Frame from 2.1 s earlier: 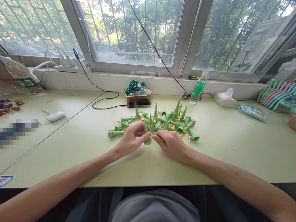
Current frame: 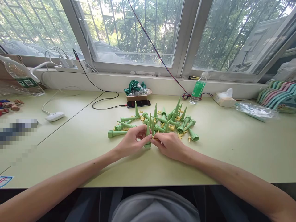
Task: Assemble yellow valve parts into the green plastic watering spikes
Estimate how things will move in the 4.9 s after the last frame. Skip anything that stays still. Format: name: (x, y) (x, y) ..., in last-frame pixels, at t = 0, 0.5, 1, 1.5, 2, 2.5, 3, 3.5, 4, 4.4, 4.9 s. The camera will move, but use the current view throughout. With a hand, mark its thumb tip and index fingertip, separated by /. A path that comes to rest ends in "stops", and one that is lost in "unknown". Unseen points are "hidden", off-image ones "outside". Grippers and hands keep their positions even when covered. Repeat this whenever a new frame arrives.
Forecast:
right hand: (152, 140)/(158, 145) (152, 141)/(158, 145) (152, 140)/(157, 144) (153, 139)/(153, 140) (152, 138)/(155, 141) (154, 136)/(159, 143) (154, 136)/(155, 140) (154, 136)/(154, 138) (153, 138)/(154, 138) (153, 138)/(158, 143) (154, 138)/(155, 140)

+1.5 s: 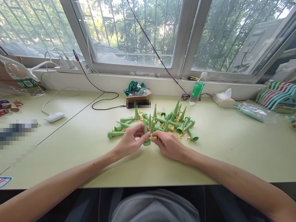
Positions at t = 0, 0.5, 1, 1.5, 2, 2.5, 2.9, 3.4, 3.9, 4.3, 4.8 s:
right hand: (153, 139)/(153, 141) (152, 138)/(155, 142) (154, 136)/(158, 144) (154, 136)/(155, 140) (154, 136)/(154, 138) (153, 138)/(153, 138) (153, 138)/(157, 144) (153, 138)/(154, 140) (153, 139)/(156, 144) (154, 138)/(157, 143) (153, 138)/(158, 142)

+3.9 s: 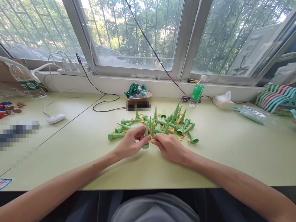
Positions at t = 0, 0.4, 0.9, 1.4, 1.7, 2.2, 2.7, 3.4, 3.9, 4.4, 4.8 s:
left hand: (151, 136)/(151, 136) (153, 136)/(151, 136) (150, 141)/(153, 138) (150, 140)/(152, 139) (150, 140)/(153, 140) (149, 142)/(153, 141) (149, 142)/(153, 141) (149, 141)/(152, 140) (151, 142)/(153, 140) (154, 140)/(152, 142) (154, 141)/(151, 144)

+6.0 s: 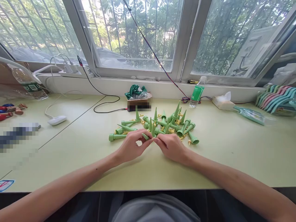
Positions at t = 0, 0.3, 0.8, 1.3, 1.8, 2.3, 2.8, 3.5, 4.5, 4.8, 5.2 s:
green plastic watering spike: (146, 136) (147, 135) (148, 133) (150, 135) (150, 136) (144, 131) (136, 122) (137, 124) (144, 123) stops
left hand: (153, 140)/(152, 141) (151, 139)/(154, 137) (150, 137)/(153, 135) (150, 139)/(154, 132) (152, 139)/(155, 133) (149, 130)/(147, 130) (140, 121)/(138, 123) (139, 123)/(137, 124) (133, 123)/(133, 123) (131, 125)/(132, 125) (130, 125)/(131, 126)
right hand: (155, 138)/(162, 147) (156, 138)/(159, 144) (155, 139)/(160, 145) (152, 145)/(161, 150) (151, 148)/(161, 151) (153, 145)/(163, 152) (151, 151)/(162, 156) stops

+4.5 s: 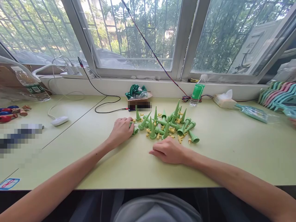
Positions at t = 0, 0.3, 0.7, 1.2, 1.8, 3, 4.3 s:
green plastic watering spike: hidden hidden hidden hidden hidden (129, 120) (148, 139)
left hand: (134, 123)/(133, 123) (132, 124)/(133, 124) (131, 125)/(132, 126) (131, 125)/(131, 125) (131, 127)/(133, 125) (132, 118)/(134, 118) (153, 138)/(148, 139)

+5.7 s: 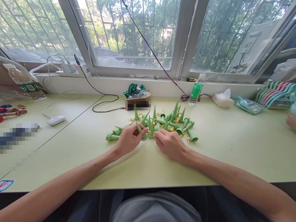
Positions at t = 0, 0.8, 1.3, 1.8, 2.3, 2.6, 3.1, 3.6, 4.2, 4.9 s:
green plastic watering spike: (141, 131) (147, 135) (147, 140) stops
left hand: (148, 129)/(144, 135) (151, 141)/(150, 139) (144, 129)/(144, 131) (144, 134)/(145, 139) (143, 136)/(142, 141) (145, 137)/(144, 140) (145, 130)/(140, 139) (147, 130)/(140, 140) (149, 133)/(140, 141) (150, 134)/(140, 141)
right hand: (156, 136)/(157, 139) (160, 137)/(157, 137) (156, 137)/(156, 139) (152, 148)/(158, 153) (152, 151)/(159, 155) (167, 129)/(171, 138) (173, 118)/(176, 127) (176, 128)/(179, 131) (181, 135)/(183, 136) (181, 138)/(181, 138)

